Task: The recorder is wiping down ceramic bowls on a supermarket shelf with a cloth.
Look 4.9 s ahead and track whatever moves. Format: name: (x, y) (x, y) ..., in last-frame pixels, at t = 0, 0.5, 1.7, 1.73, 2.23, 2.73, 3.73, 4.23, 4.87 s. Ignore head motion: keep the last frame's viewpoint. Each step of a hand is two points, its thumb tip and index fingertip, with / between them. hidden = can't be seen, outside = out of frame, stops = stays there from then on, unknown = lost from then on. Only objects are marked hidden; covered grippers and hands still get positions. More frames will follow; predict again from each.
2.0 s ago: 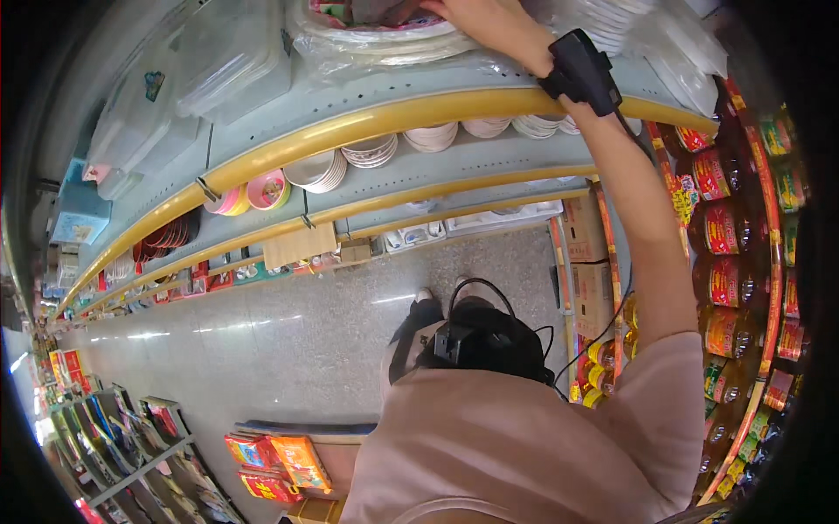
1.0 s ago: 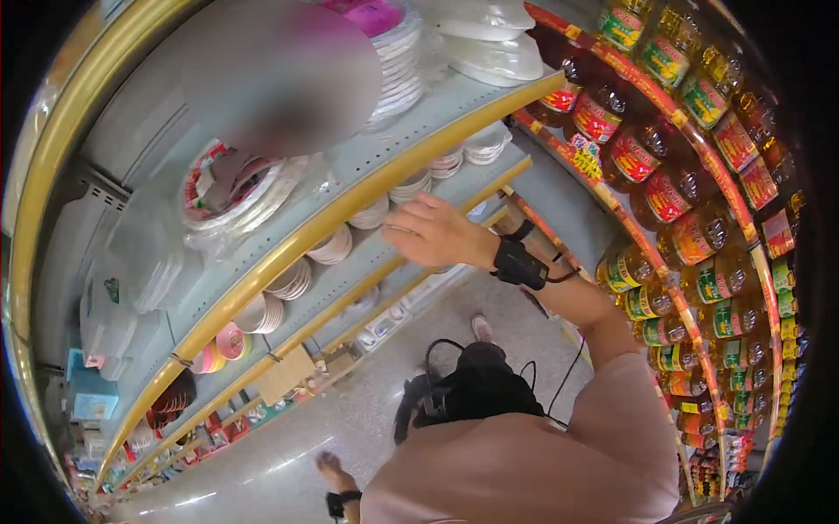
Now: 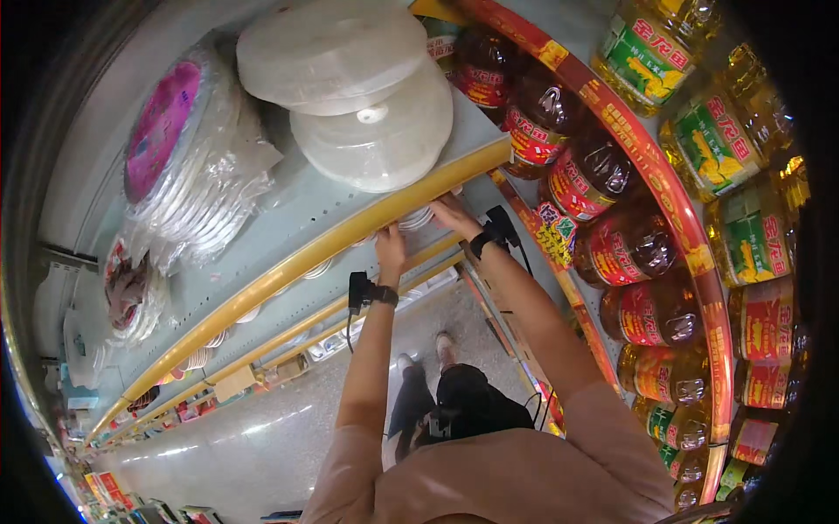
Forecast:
stack of large floral bowls: (414, 215) (417, 222) (328, 368) (317, 372) (140, 330) (143, 289) (142, 295) (136, 278) (132, 298)
left hand: (393, 216)/(393, 217) (395, 231)/(397, 218) (319, 392)/(308, 336) (310, 395)/(298, 337) (151, 360)/(156, 306) (144, 311)/(161, 272) (136, 306)/(160, 279) (123, 289)/(148, 265) (108, 291)/(121, 269)
right hand: (418, 196)/(427, 188) (419, 199)/(419, 192) (377, 369)/(381, 305) (370, 371)/(375, 304) (149, 314)/(176, 260) (147, 270)/(172, 238) (141, 278)/(166, 260) (141, 259)/(161, 253) (143, 285)/(161, 265)

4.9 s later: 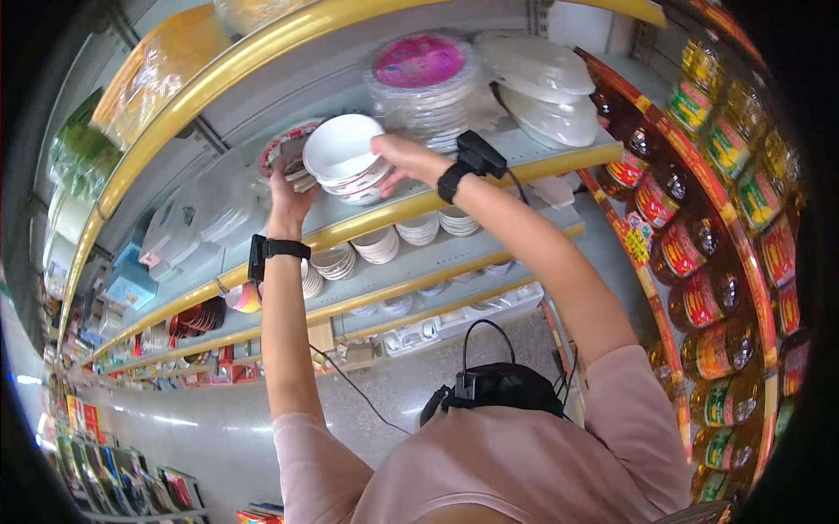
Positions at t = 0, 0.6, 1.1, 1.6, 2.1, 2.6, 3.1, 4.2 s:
stack of small white bowls: (505, 199) (505, 199) (505, 199) (509, 218) stops
left hand: (288, 160)/(305, 153) (411, 223)/(395, 210) (507, 240)/(501, 235) (484, 222)/(490, 225) (492, 211)/(493, 209) (476, 223)/(480, 228) (473, 215)/(462, 217) (490, 211)/(480, 211)
right hand: (374, 148)/(374, 154) (416, 178)/(425, 171) (546, 227)/(548, 235) (524, 194)/(521, 200) (522, 199)/(519, 200) (514, 212)/(506, 216) (519, 185)/(511, 185) unknown

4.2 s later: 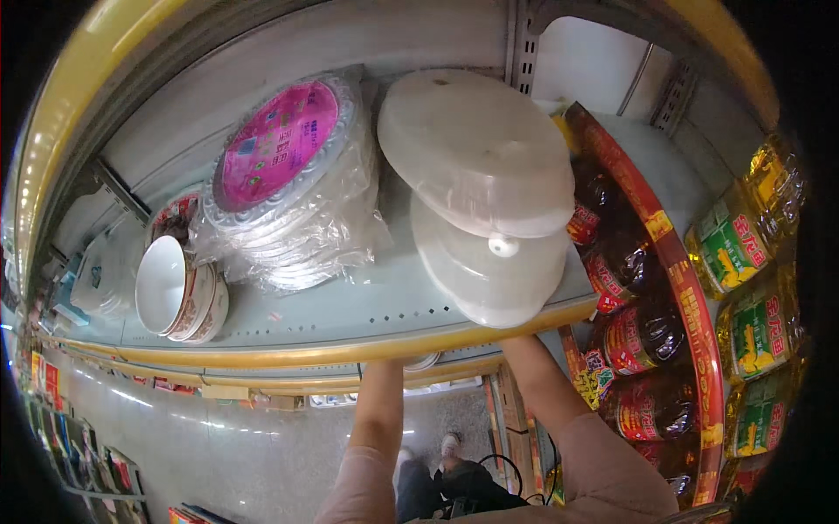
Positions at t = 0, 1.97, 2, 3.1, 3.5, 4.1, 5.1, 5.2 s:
stack of white patterned bowls: hidden (520, 383) (519, 390) (251, 286) (252, 272) (137, 320) (143, 292) (141, 293)
left hand: (417, 301)/(409, 296) (488, 395)/(501, 361) (487, 400)/(501, 365) (217, 300)/(243, 279) (214, 284)/(238, 270) (99, 323)/(143, 291) (125, 291)/(148, 286) (128, 290)/(149, 288)

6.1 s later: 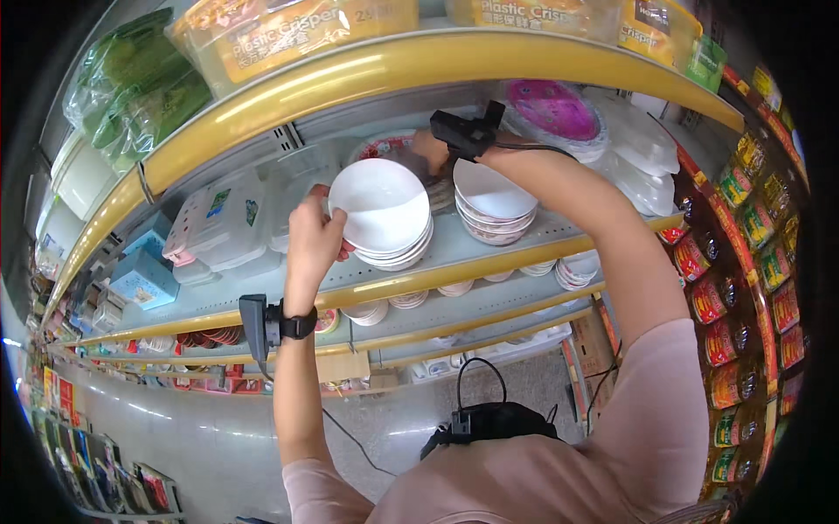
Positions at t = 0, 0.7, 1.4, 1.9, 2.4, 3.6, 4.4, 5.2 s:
grey-mauve cloth: (417, 160) (423, 119) (558, 301) (591, 340) (542, 340) (543, 342) (527, 326) (535, 333)
white ceramic bowl: (379, 206) (367, 210) (498, 352) (521, 362) (533, 367) (525, 352) (501, 309) (517, 313)
left hand: (341, 214)/(338, 199) (324, 232)/(318, 220) (459, 378)/(441, 341) unknown
right hand: (436, 179)/(435, 158) (459, 135)/(474, 106) (530, 354)/(546, 294) (616, 334)/(600, 326) (570, 366)/(558, 352) (524, 333)/(516, 310) (516, 308)/(515, 299) (527, 312)/(530, 302)

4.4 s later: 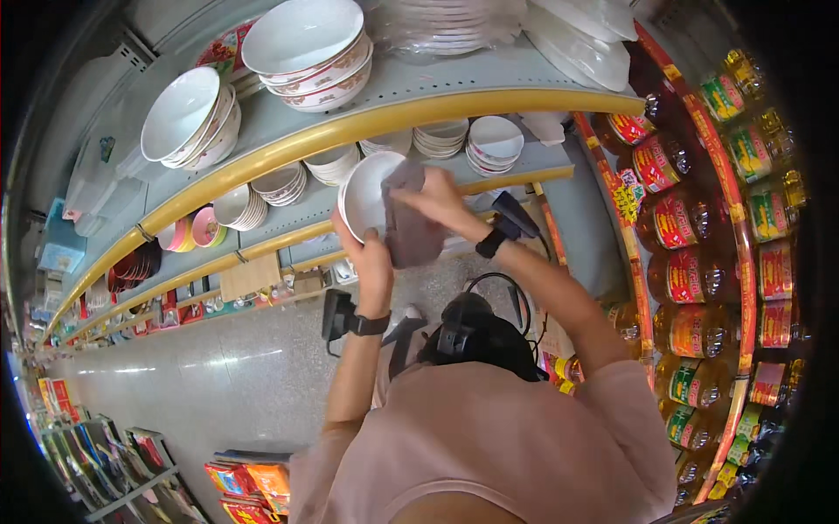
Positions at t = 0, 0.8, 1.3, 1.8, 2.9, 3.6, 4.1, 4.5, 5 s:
grey-mauve cloth: (412, 220) (429, 229) (427, 219) (416, 219) (392, 229) (405, 240) (434, 196) (475, 212) (542, 167)
white ceramic bowl: (376, 199) (404, 205) (396, 205) (415, 240) (394, 227) (403, 232) (413, 216) (442, 201) (526, 155)
left hand: (371, 237)/(346, 204) (399, 234)/(374, 209) (384, 232)/(362, 196) (397, 243)/(388, 205) (354, 230)/(362, 214) (369, 222)/(376, 205) (376, 208)/(386, 195) (419, 189)/(418, 184) (511, 135)/(513, 134)
right hand: (395, 198)/(395, 187) (417, 203)/(421, 190) (413, 200)/(419, 184) (414, 210)/(410, 194) (415, 246)/(397, 219) (424, 250)/(414, 246) (441, 207)/(423, 198) (496, 220)/(483, 212) (547, 155)/(546, 144)

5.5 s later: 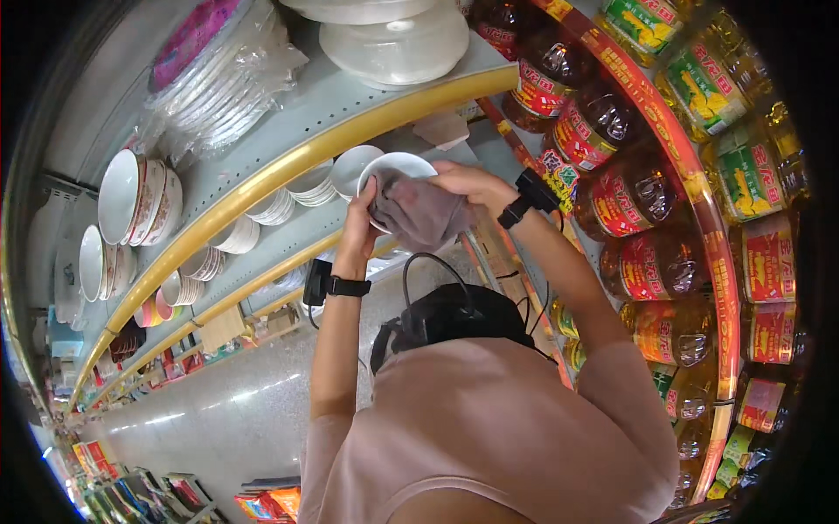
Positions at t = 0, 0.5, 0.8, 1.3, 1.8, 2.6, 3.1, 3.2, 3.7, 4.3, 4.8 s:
grey-mauve cloth: (419, 210) (423, 189) (388, 190) (323, 258) (304, 260) (296, 264) (310, 267) (315, 263) (259, 264) (310, 294) (245, 307)
white ceramic bowl: (397, 189) (428, 160) (447, 128) hidden hidden hidden hidden hidden hidden hidden hidden
white ceramic bowl: hidden hidden hidden hidden hidden (94, 262) (106, 239) (101, 239) (122, 302) (252, 291) (274, 321)
left hand: (371, 177)/(391, 178) (422, 203)/(424, 194) (385, 216)/(381, 192) (325, 291)/(309, 271) (303, 287)/(294, 269) (189, 298)/(196, 287) (92, 267)/(99, 267) (80, 263)/(84, 262) (105, 324)/(101, 312) (227, 314)/(228, 285) (250, 318)/(251, 284)
right hand: (417, 185)/(408, 179) (458, 168)/(462, 162) (469, 128)/(477, 123) (396, 130)/(402, 122) (396, 127)/(405, 115) (295, 264)/(285, 240) (315, 269)/(305, 245) (319, 263)/(311, 241) (255, 261)/(254, 230) (278, 279)/(288, 257) (255, 322)/(242, 283)

